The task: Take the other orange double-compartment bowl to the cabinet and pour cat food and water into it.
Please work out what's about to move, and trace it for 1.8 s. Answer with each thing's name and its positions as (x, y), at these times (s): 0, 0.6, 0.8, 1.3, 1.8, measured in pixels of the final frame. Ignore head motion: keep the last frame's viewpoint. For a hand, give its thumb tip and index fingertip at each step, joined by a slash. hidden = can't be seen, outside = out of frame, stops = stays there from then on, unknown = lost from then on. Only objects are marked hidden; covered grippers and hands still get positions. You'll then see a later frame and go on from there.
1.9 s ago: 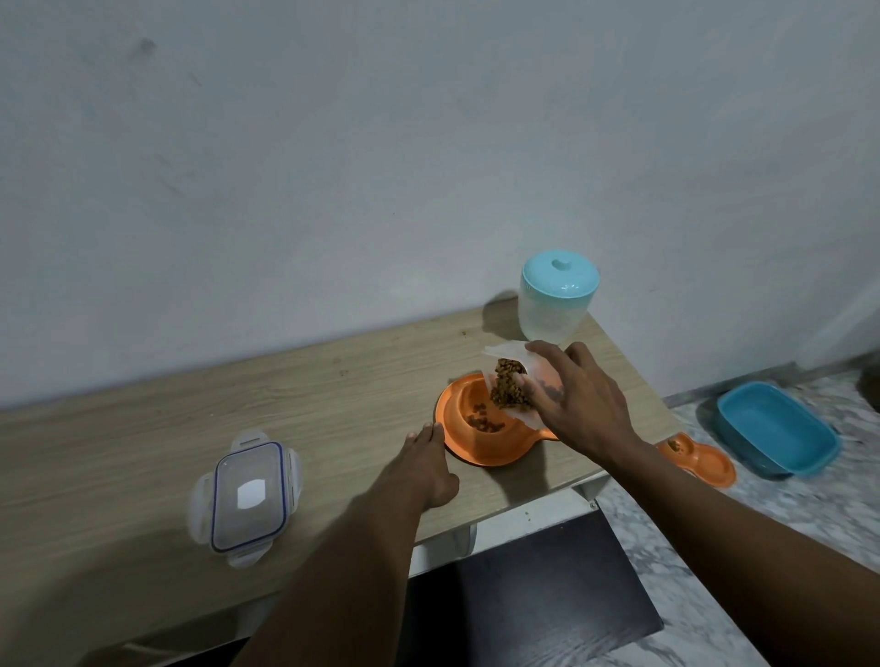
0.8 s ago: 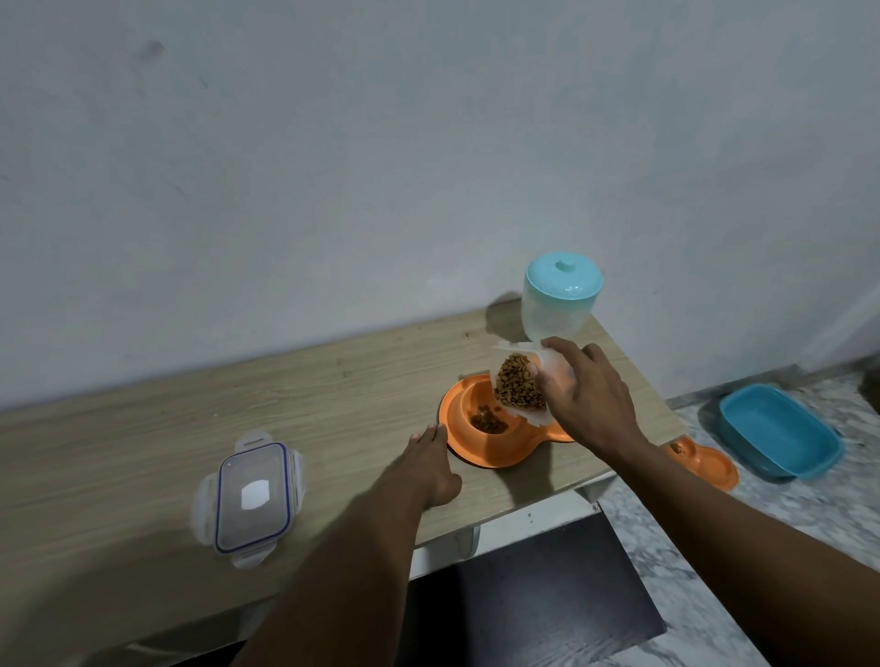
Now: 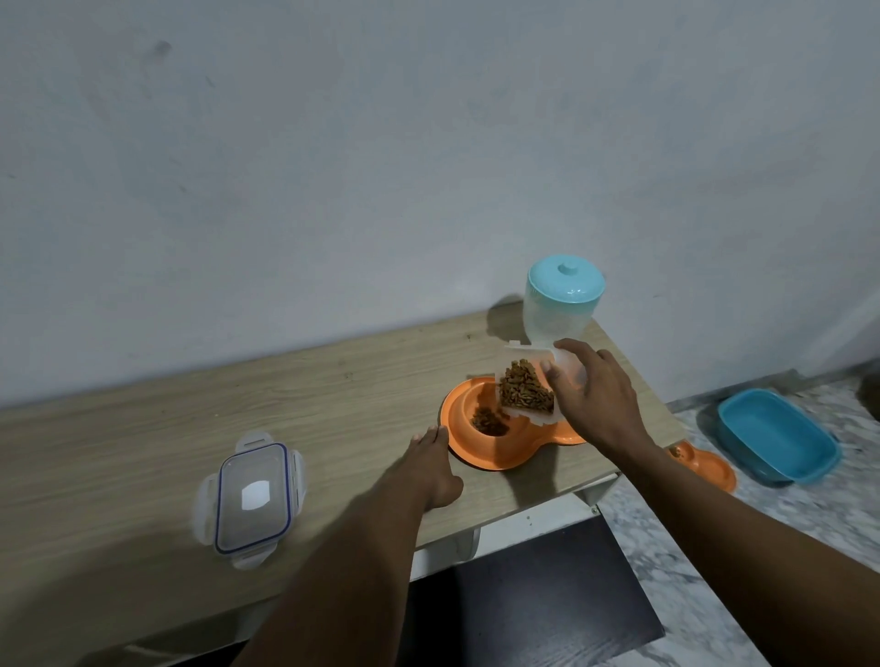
clear plastic cat food container: (538, 382) (505, 382) (449, 382) (372, 433) (374, 438)
left hand: (454, 481)/(439, 422) (430, 407)/(429, 394) (408, 382)/(415, 385) (346, 453)/(349, 439) (350, 421)/(345, 414)
right hand: (548, 360)/(559, 341) (542, 383)/(535, 381) (485, 390)/(476, 384) (394, 447)/(403, 438) (427, 406)/(433, 413)

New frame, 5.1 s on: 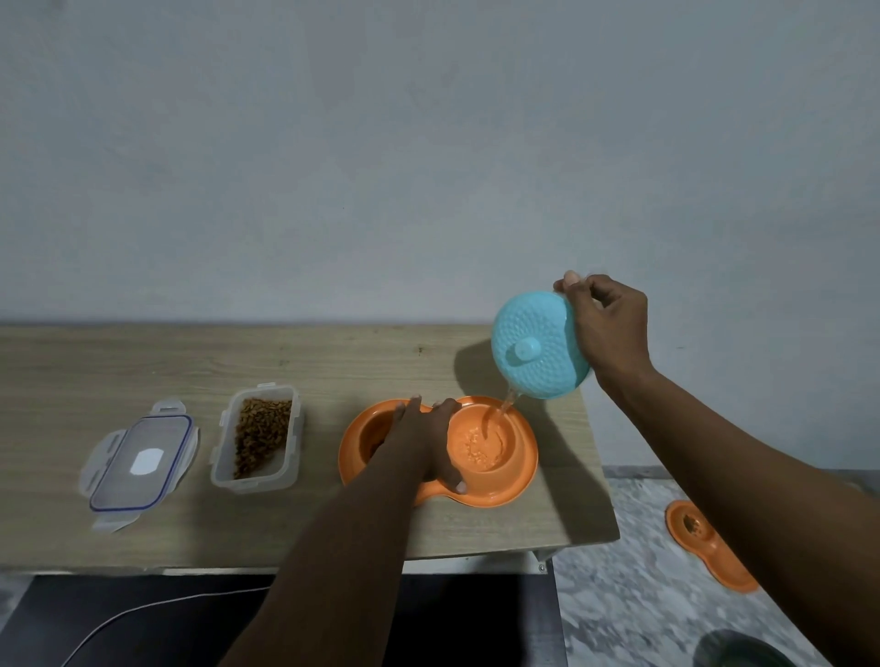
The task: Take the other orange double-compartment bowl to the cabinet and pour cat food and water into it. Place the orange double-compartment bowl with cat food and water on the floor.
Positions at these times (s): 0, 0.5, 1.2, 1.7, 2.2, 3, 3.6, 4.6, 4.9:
orange double pet bowl: (439, 451) (439, 451) (439, 451) (439, 451) (440, 453) (465, 458) (656, 659) outside (847, 603)
water pitcher with light blue lid: (542, 345) (537, 344) (534, 356) (519, 335) stops
right hand: (571, 272)/(555, 294) (566, 270)/(550, 289) (570, 320)/(566, 327) (568, 309)/(551, 318) (513, 422)/(528, 428) (556, 429)/(577, 426) outside outside outside

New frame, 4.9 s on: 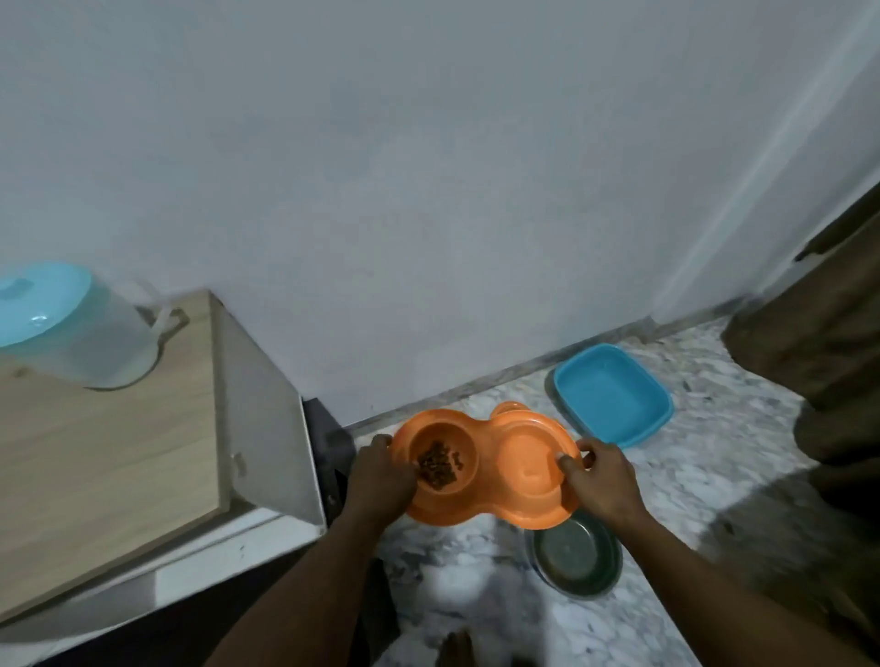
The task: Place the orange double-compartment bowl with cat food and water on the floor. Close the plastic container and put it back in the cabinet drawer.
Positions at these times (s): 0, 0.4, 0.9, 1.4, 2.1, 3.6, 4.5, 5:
orange double pet bowl: (485, 468) (465, 459) (459, 465) (458, 464) (459, 475) stops
left hand: (410, 468)/(399, 454) (423, 459)/(415, 452) (430, 472)/(423, 467) (436, 469)/(416, 457) (405, 431)/(384, 408) outside outside outside
right hand: (555, 453)/(571, 451) (505, 448)/(514, 445) (487, 452)/(492, 452) (483, 455)/(497, 444) (443, 416)/(452, 399) outside outside outside

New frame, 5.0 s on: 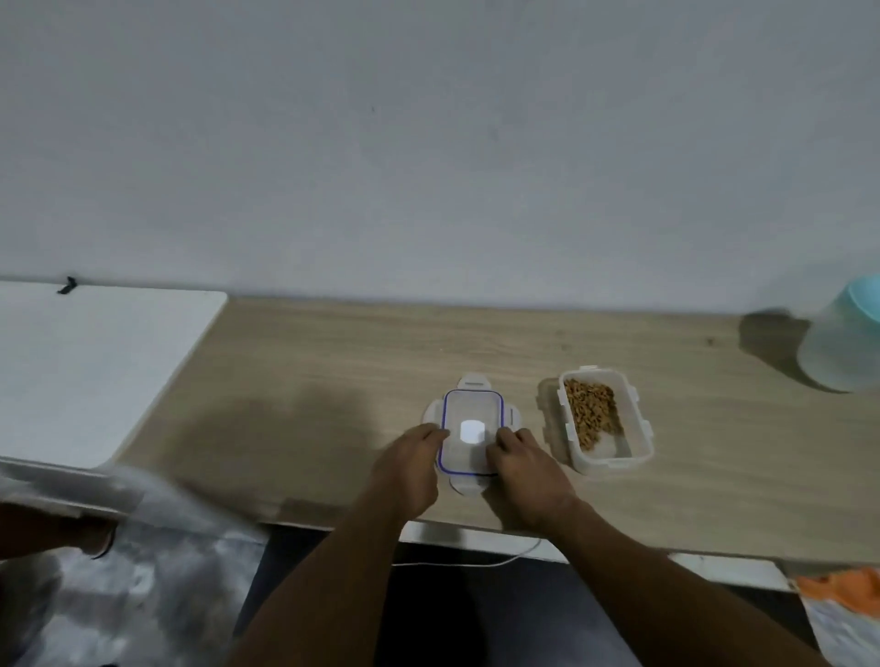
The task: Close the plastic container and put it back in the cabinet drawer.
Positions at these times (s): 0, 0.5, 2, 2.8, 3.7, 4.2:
clear plastic cat food container: (604, 419) (604, 419) (604, 419) (594, 433) (587, 427) (578, 425)
clear lid with blue seal: (472, 432) (474, 425) (594, 415) (581, 427) (580, 420) (576, 415)
left hand: (428, 466)/(444, 426) (432, 462)/(449, 433) (583, 370)/(572, 367) (582, 389)/(567, 376) (571, 398)/(543, 383) (576, 413)/(548, 396)
right hand: (488, 480)/(488, 454) (482, 480)/(483, 461) (623, 361)/(627, 353) (613, 379)/(610, 366) (607, 368)/(619, 381) (622, 409)/(655, 405)

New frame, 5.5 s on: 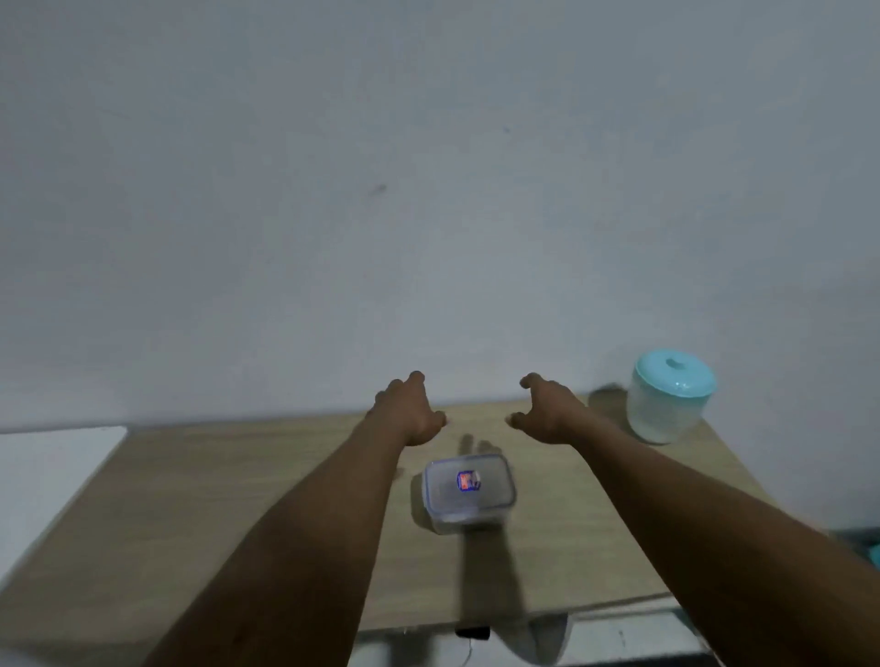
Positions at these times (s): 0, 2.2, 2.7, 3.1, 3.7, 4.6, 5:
clear plastic cat food container: (469, 496) (469, 496) (469, 496) (473, 493) (565, 512) (661, 623) (637, 596)
clear lid with blue seal: (469, 484) (469, 484) (469, 484) (473, 482) (563, 501) (658, 612) (634, 583)

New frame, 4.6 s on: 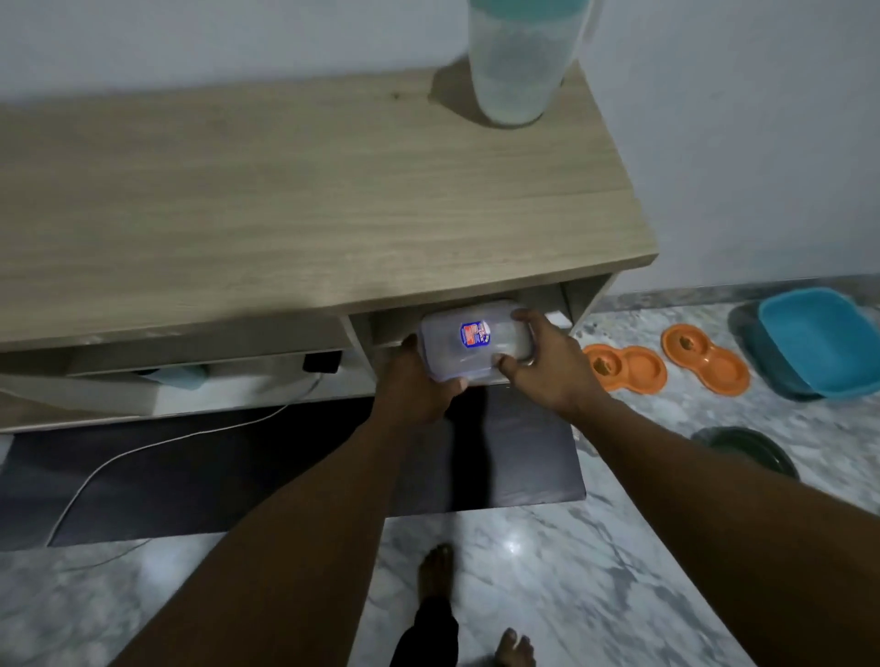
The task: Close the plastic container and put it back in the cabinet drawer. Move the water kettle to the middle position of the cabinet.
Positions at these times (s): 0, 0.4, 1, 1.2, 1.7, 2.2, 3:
clear plastic cat food container: (476, 347) (466, 327) (461, 323) (471, 325) (471, 325) hidden hidden
clear lid with blue seal: (474, 337) (466, 314) (461, 314) (471, 315) (471, 315) hidden hidden
water pitcher with light blue lid: (525, 52) (525, 52) (525, 52) (525, 52) (525, 52) (525, 52) (463, 55)
left hand: (461, 389)/(437, 351) (452, 344)/(430, 318) (445, 316)/(414, 305) (449, 336)/(415, 309) (475, 297)/(447, 239) (520, 6)/outside (437, 1)/outside
right hand: (497, 360)/(515, 317) (474, 330)/(502, 321) (477, 308)/(498, 308) (483, 326)/(503, 307) (565, 249)/(565, 214) outside (463, 20)/outside

